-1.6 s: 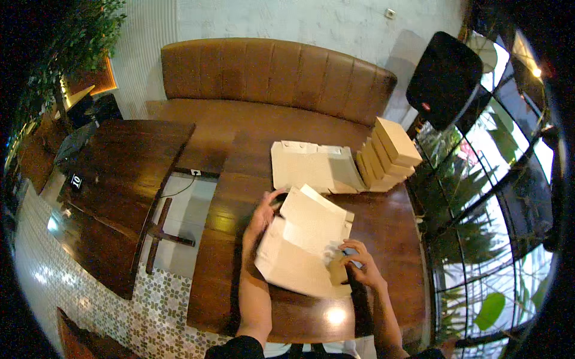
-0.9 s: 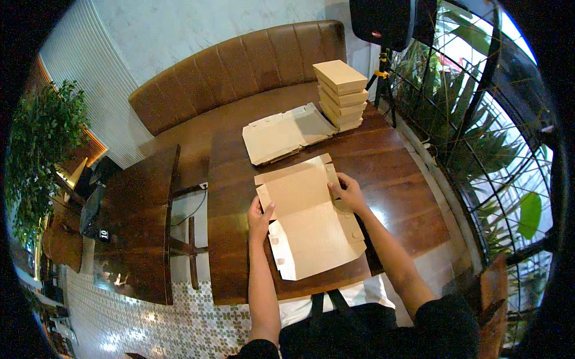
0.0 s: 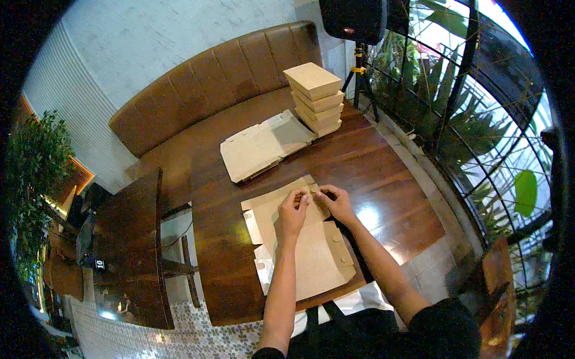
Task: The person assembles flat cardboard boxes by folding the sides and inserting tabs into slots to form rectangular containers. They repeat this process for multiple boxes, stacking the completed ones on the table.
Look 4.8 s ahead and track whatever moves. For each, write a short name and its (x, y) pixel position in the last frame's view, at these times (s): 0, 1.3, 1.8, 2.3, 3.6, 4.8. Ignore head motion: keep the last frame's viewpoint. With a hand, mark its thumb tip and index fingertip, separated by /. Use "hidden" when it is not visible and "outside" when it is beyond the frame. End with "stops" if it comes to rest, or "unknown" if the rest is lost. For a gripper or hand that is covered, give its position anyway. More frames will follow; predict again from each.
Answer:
unfolded brown cardboard box: (299, 235) (306, 245) (306, 247) (307, 247) (296, 239) (300, 243)
left hand: (306, 197)/(304, 194) (307, 199)/(303, 197) (313, 201)/(309, 201) (309, 197)/(307, 196) (324, 205)/(316, 191) (313, 197)/(311, 195)

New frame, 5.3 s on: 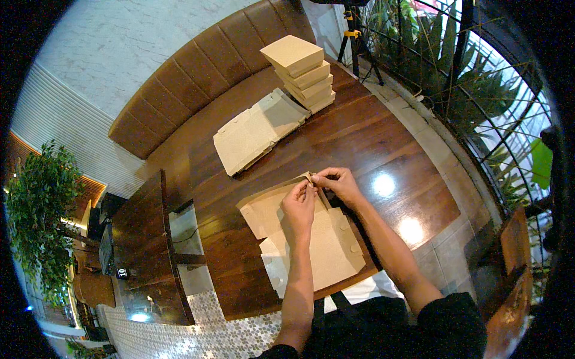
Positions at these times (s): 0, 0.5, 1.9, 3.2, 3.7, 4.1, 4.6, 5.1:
unfolded brown cardboard box: (302, 230) (296, 232) (288, 229) (288, 228) (288, 233) (294, 226) (288, 223) (304, 214)
left hand: (313, 184)/(310, 182) (308, 184)/(306, 182) (305, 185)/(303, 181) (312, 195)/(308, 182) (249, 208)/(244, 205) (256, 196)/(256, 195) (246, 197)/(248, 193) (254, 197)/(258, 196)
right hand: (315, 179)/(314, 180) (314, 181)/(314, 181) (312, 182)/(312, 182) (313, 185)/(314, 180) (321, 178)/(319, 173) (292, 183)/(287, 173) (238, 181)/(247, 177) (261, 191)/(258, 183)

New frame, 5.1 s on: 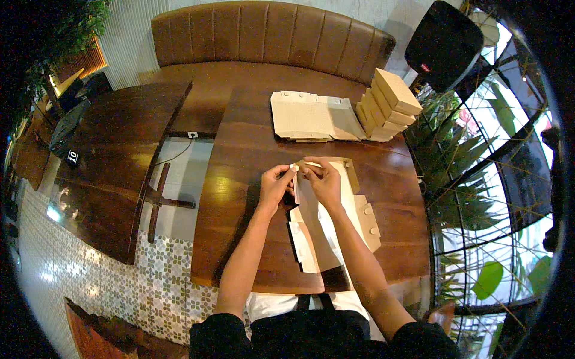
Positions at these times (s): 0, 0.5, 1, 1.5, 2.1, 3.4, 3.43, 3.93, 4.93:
right hand: (305, 168)/(306, 159) (302, 174)/(302, 169) stops

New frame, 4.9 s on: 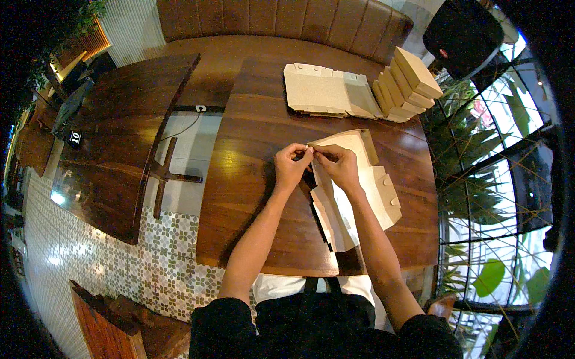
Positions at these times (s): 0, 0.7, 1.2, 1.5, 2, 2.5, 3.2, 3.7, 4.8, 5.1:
right hand: (318, 153)/(317, 148) (321, 150)/(324, 145) (322, 146)/(325, 147) (324, 145)/(326, 145) (332, 142)/(332, 145) (324, 148)/(325, 144) (320, 153)/(321, 147) (322, 153)/(320, 147) (322, 150)/(322, 145) (318, 154)/(318, 146)

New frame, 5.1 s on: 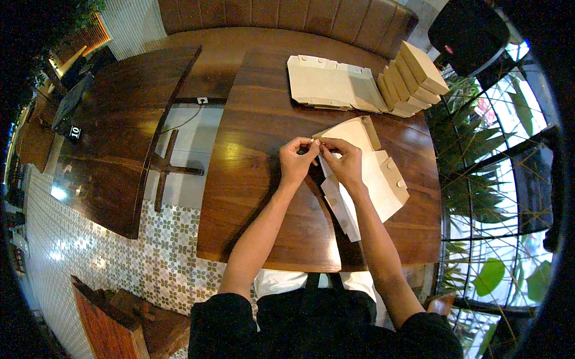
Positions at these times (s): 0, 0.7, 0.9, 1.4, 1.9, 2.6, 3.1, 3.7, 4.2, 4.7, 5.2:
right hand: (321, 147)/(322, 139) (319, 150)/(320, 139) (321, 151)/(319, 139) (326, 145)/(321, 138) (322, 144)/(319, 139) (329, 149)/(329, 143) (331, 139)/(327, 138) (321, 146)/(325, 139) (328, 143)/(326, 144) stops

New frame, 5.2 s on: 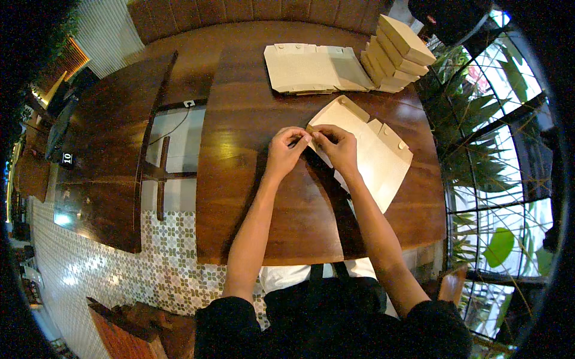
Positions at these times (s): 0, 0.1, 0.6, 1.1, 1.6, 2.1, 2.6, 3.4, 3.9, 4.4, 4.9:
unfolded brown cardboard box: (363, 150) (364, 151) (365, 151) (366, 150) (366, 153) (366, 151) (365, 150) (364, 151) (363, 150) (367, 144) (368, 168)
left hand: (309, 137)/(306, 134) (311, 143)/(309, 137) (308, 146)/(308, 140) (313, 153)/(313, 148) (311, 148)/(309, 146) (310, 147)/(309, 144) (309, 147)/(309, 144) (309, 145)/(311, 137) (307, 147)/(310, 140) (313, 153)/(318, 143) (313, 156)/(325, 147)
right hand: (315, 134)/(316, 131) (318, 134)/(319, 130) (321, 139)/(321, 137) (324, 139)/(323, 138) (322, 142)/(322, 139) (326, 144)/(321, 137) (326, 144)/(321, 138) (321, 147)/(317, 141) (318, 148)/(316, 140) (325, 145)/(322, 137) (325, 151)/(320, 152)

